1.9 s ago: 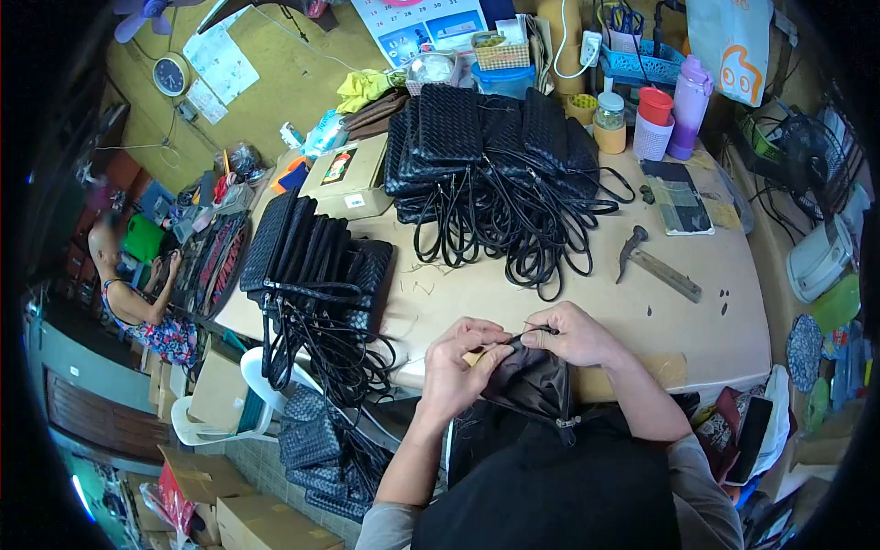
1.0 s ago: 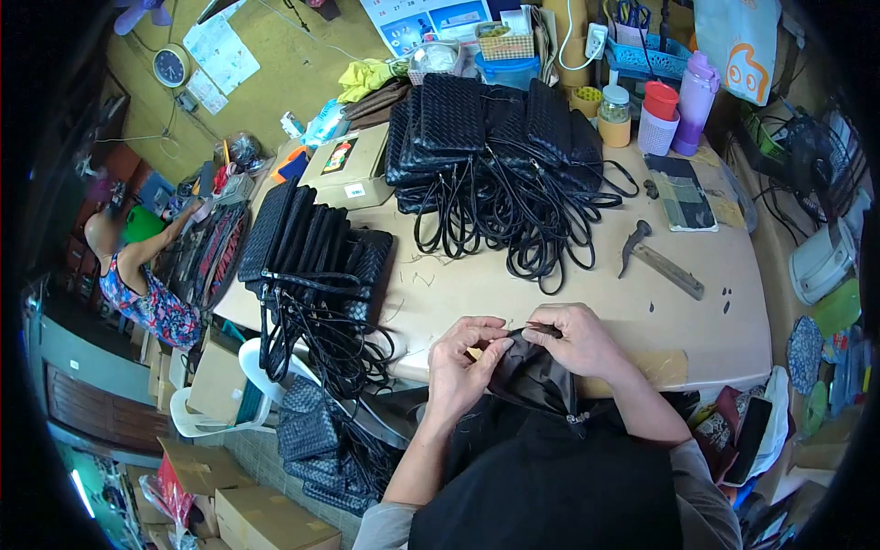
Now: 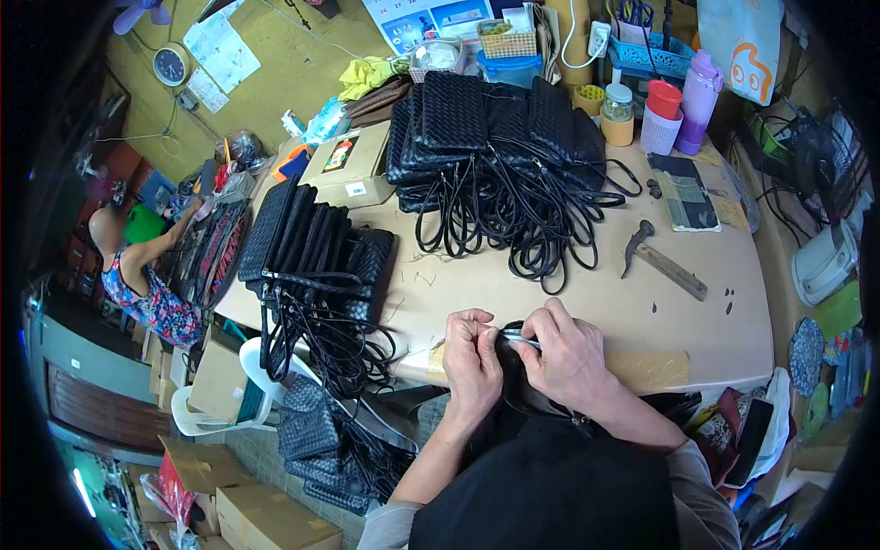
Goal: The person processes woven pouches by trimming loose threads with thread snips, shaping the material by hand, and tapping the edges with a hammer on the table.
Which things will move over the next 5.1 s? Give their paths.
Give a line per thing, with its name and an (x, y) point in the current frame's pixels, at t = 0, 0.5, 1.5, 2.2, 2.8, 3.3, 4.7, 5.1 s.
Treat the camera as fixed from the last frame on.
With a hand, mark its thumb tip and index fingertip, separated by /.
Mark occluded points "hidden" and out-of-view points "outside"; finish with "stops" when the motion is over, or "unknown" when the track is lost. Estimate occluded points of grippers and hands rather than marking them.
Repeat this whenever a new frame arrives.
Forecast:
black woven pouch with wrist strap: (523, 382) (543, 374) (536, 372) (538, 385) (540, 384) (544, 381) (536, 384) (536, 374)
black thread snips: (520, 337) (542, 328) (539, 330) (519, 345) (527, 345) (527, 314) (520, 335) (535, 317)
left hand: (488, 327)/(487, 332) (515, 352)/(486, 315) (505, 345)/(492, 314) (503, 340)/(493, 313) (499, 342)/(490, 319) (505, 347)/(499, 322) (496, 333)/(493, 341) (498, 335)/(471, 316)
right hand: (521, 346)/(531, 334) (531, 337)/(527, 312) (538, 342)/(548, 322) (527, 343)/(521, 334) (523, 349)/(525, 339) (513, 327)/(520, 321) (518, 343)/(522, 328) (527, 325)/(534, 305)

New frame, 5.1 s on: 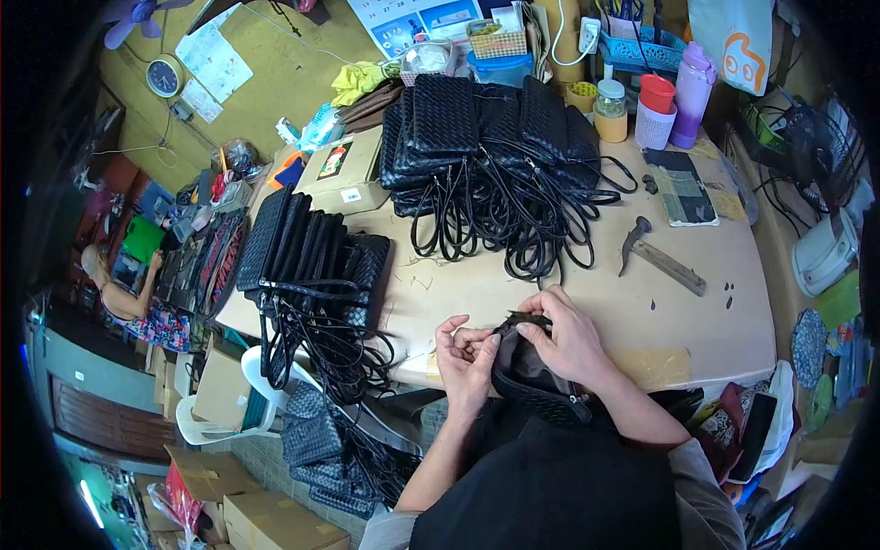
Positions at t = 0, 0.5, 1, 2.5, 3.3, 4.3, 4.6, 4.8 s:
black thread snips: (531, 319) (520, 329) (531, 329) (546, 291) (522, 338) (531, 330) (538, 333) (529, 336)
left hand: (495, 338)/(467, 320) (494, 338)/(462, 322) (496, 341)/(457, 327) (505, 345)/(502, 349) (502, 354)/(497, 355) (504, 357)/(495, 326) (500, 355)/(498, 332) (503, 356)/(500, 333)
right hand: (523, 327)/(530, 307) (523, 339)/(525, 322) (525, 336)/(531, 321) (516, 296)/(520, 296) (522, 348)/(539, 333) (509, 344)/(513, 321) (526, 350)/(531, 325) (518, 353)/(527, 329)

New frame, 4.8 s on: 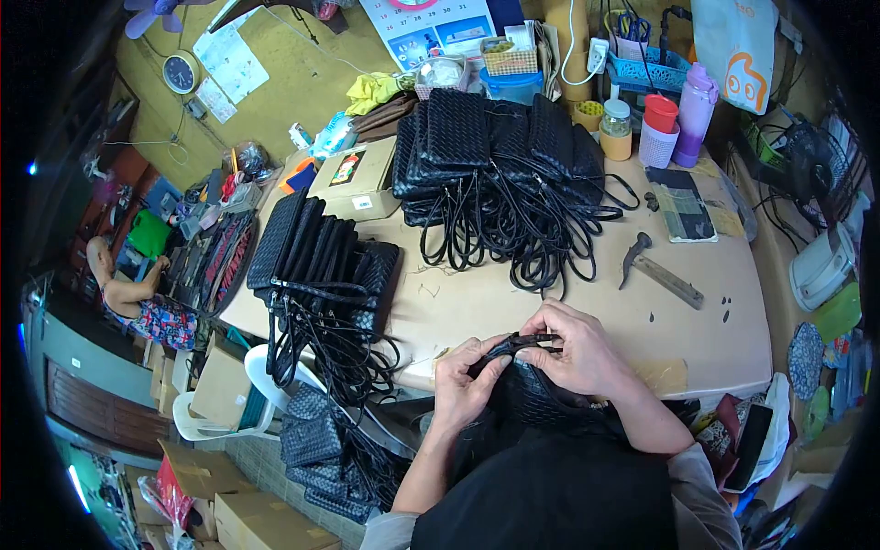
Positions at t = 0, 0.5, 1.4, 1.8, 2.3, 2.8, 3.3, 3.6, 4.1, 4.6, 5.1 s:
black woven pouch with wrist strap: (529, 388) (530, 384) (544, 384) (549, 392) stops
black thread snips: (533, 341) (547, 339) (553, 336) (525, 343) (546, 316) (548, 320) (544, 323) (541, 321) (551, 315) (541, 328) (548, 318)
right hand: (523, 356)/(532, 334) (524, 341)/(527, 327) (530, 347)/(530, 337) (542, 342)/(539, 333) (524, 325)/(526, 328) (539, 344)/(532, 328) (533, 342)/(532, 334) (530, 328)/(530, 325) (536, 340)/(537, 331) (535, 339)/(540, 328) (522, 339)/(533, 329)

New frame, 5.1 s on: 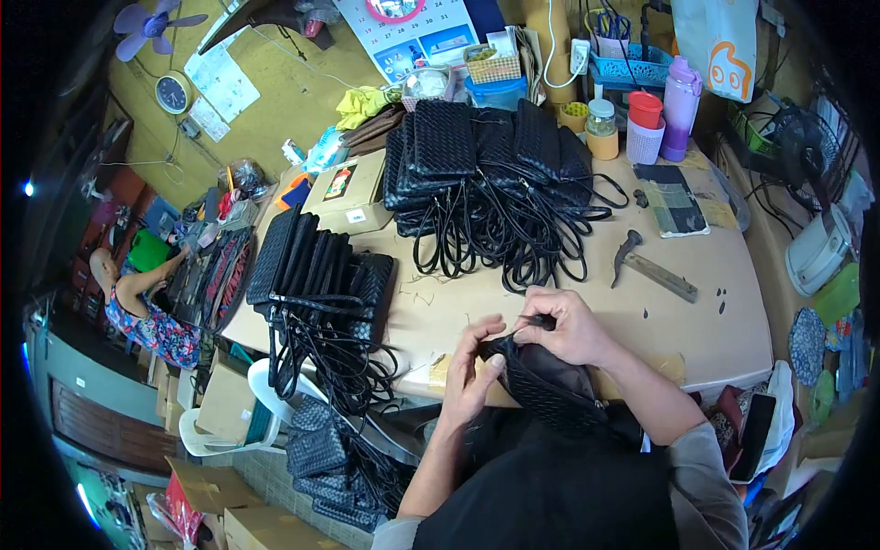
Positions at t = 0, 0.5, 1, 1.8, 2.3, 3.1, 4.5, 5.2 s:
black woven pouch with wrist strap: (545, 386) (520, 390) (459, 353) (519, 380) (511, 364) (514, 360) (525, 368) (533, 381)
black thread snips: (538, 320) (542, 337) (586, 334) (595, 351) (621, 341) (602, 319) (569, 309) (521, 317)
left hand: (504, 354)/(501, 335) (505, 363)/(494, 354) (383, 341)/(386, 334) (562, 345)/(567, 315) (563, 329)/(559, 328) (568, 356)/(558, 321) (479, 322)/(478, 315) (498, 313)/(504, 320)
right hand: (512, 341)/(523, 331) (514, 366)/(511, 345) (566, 351)/(568, 341) (597, 359)/(597, 345) (611, 351)/(619, 333) (593, 325)/(597, 310) (538, 326)/(533, 322) (526, 326)/(525, 310)

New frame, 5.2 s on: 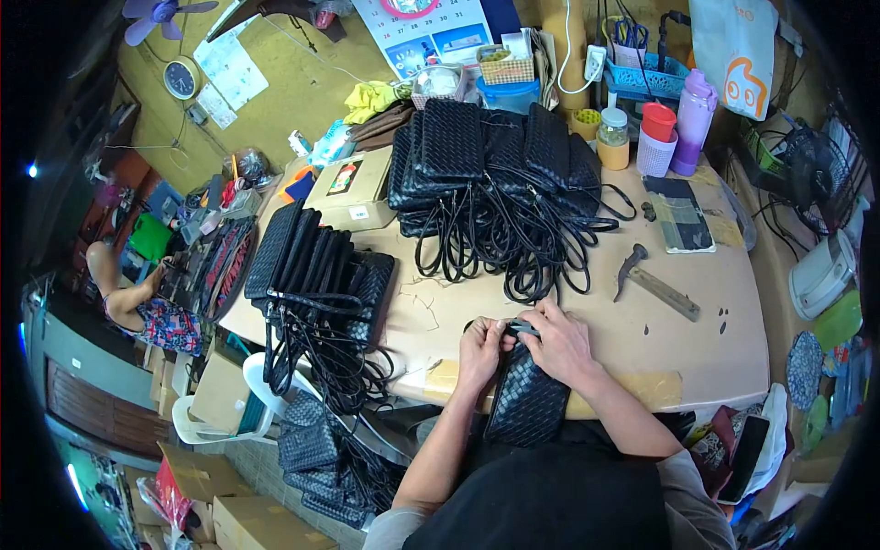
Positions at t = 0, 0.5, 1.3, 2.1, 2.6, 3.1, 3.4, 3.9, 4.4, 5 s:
black woven pouch with wrist strap: (529, 392) (529, 391) (555, 391) (544, 402) (544, 410) (543, 402) (545, 403) (539, 404) (546, 400) (553, 399)
black thread snips: (521, 327) (533, 322) (544, 337) (543, 344) (556, 351) (552, 343) (557, 337) (546, 365) (565, 348) (561, 340)
left hand: (498, 321)/(504, 329) (502, 328)/(507, 337) (526, 398)/(521, 362) (508, 360)/(504, 339) (510, 370)/(514, 376) (521, 369)/(528, 355) (522, 366)/(524, 360) (521, 357)/(519, 360) (518, 355)/(521, 354) (532, 362)/(531, 346)
right hand: (526, 337)/(526, 320) (530, 325)/(534, 315) (533, 355)/(534, 316) (542, 355)/(524, 320) (533, 369)/(536, 373) (530, 358)/(533, 360) (537, 350)/(534, 349) (547, 373)/(552, 358) (549, 356)/(557, 343) (541, 355)/(552, 354)

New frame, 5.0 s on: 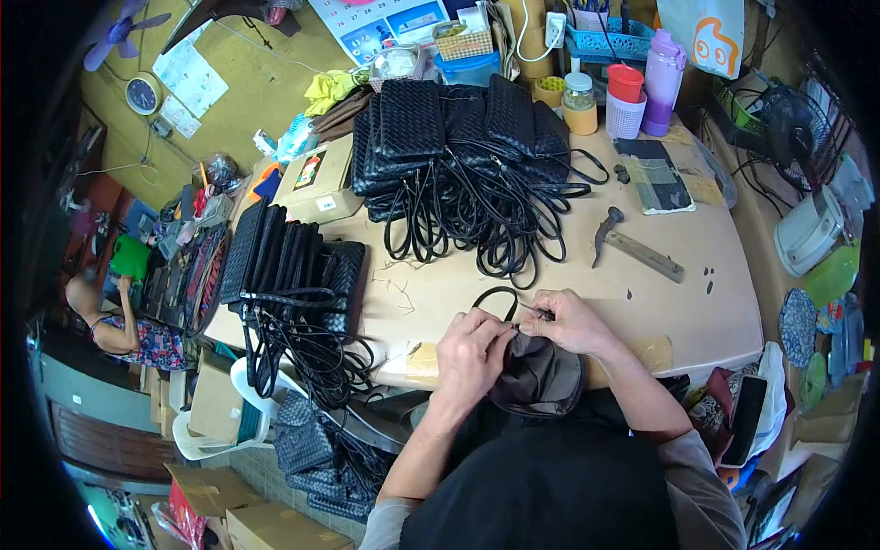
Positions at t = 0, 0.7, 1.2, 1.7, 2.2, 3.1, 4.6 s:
black woven pouch with wrist strap: (536, 374) (534, 372) (525, 378) (536, 376) (533, 378) (538, 371) (501, 400)
black thread snips: (539, 312) (539, 306) (514, 343) (538, 314) (526, 335) (580, 277) (583, 282)
left hand: (510, 337)/(508, 321) (494, 343)/(477, 325) (499, 345)/(482, 326) (511, 343)/(513, 331) (498, 329)/(496, 336) (476, 328)/(476, 336) (464, 357)/(465, 328)
right hand: (520, 329)/(531, 327) (519, 326)/(526, 322) (519, 342)/(513, 334) (519, 324)/(527, 322) (528, 351)/(531, 330) (583, 296)/(590, 280) (493, 342)/(498, 340)

